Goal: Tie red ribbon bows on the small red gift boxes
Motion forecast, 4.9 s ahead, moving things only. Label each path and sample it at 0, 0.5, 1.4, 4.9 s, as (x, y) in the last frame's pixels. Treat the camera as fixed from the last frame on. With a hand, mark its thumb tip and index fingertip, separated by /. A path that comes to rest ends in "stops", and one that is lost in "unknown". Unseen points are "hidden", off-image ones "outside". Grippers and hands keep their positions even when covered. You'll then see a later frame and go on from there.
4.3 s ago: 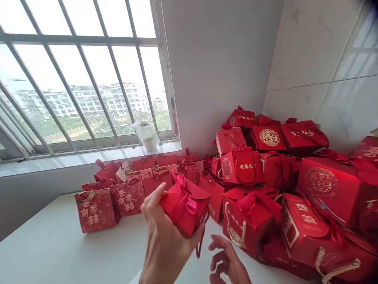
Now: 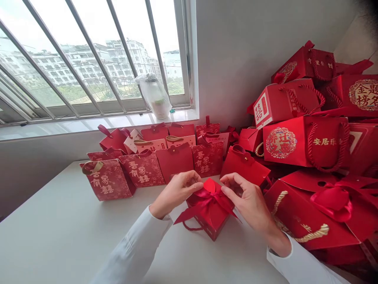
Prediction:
small red gift box with ribbon bow: (210, 208) (216, 220) (204, 216) hidden
left hand: (207, 182)/(201, 190) (227, 230)/(216, 188) (215, 234)/(203, 188) unknown
right hand: (223, 186)/(221, 184) (228, 182)/(219, 189) (221, 211)/(214, 211) (215, 206)/(214, 208)

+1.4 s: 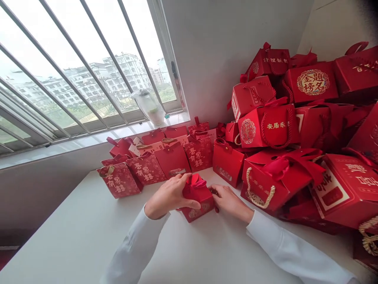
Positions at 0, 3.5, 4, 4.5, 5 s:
red gift box with gold emblem and red cord handles: (369, 138) (369, 138) outside (259, 168) (203, 188)

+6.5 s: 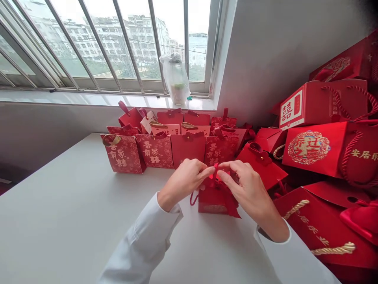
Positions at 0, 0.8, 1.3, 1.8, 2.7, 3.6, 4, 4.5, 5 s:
red gift box with gold emblem and red cord handles: (217, 193) (210, 192) (215, 195) (209, 194) stops
left hand: (214, 169)/(205, 186) (206, 187)/(193, 194) (213, 189)/(221, 186) (217, 175)/(217, 180) (200, 169)/(210, 171) (210, 163)/(209, 172) (213, 171)/(204, 178) (216, 169)/(205, 178) (219, 167)/(210, 169)
right hand: (219, 173)/(216, 172) (215, 166)/(221, 175) (233, 175)/(227, 175) (234, 173)/(228, 177) (226, 185)/(217, 170) (219, 181)/(219, 186) (222, 184)/(223, 190) (219, 184)/(222, 188) (232, 183)/(229, 183)

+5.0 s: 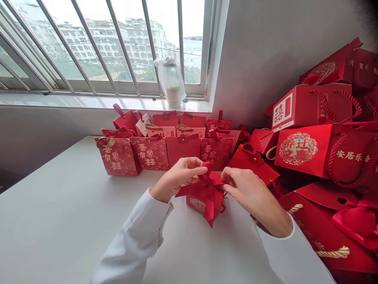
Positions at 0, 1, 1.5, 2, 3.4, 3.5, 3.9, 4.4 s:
red gift box with gold emblem and red cord handles: (206, 196) (212, 196) (213, 194) (212, 194) (213, 199) (211, 198) (207, 206) (192, 234)
left hand: (212, 169)/(204, 171) (214, 172)/(204, 172) (212, 168)/(208, 165) (211, 168)/(209, 162) (201, 201)/(201, 186) (204, 202)/(202, 189) (175, 191)/(169, 187) (144, 177)/(142, 173)
right hand: (226, 185)/(224, 185) (235, 179)/(228, 180) (232, 181)/(226, 175) (223, 176)/(221, 169) (236, 208)/(231, 183) (232, 207)/(228, 188) (240, 228)/(234, 214) (257, 239)/(244, 229)

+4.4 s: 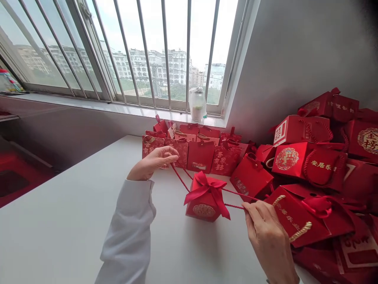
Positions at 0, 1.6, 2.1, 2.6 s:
red gift box with gold emblem and red cord handles: (205, 199) (230, 208) (240, 208) (231, 202)
right hand: (249, 213)/(241, 207) (248, 216)/(233, 201) (252, 205)/(233, 200) (242, 206)/(227, 204)

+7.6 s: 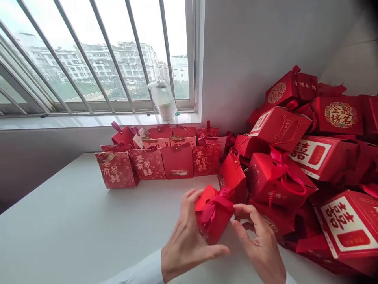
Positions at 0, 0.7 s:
left hand: (223, 242)/(204, 193) (202, 210)/(202, 217)
right hand: (234, 220)/(233, 211) (238, 206)/(228, 206)

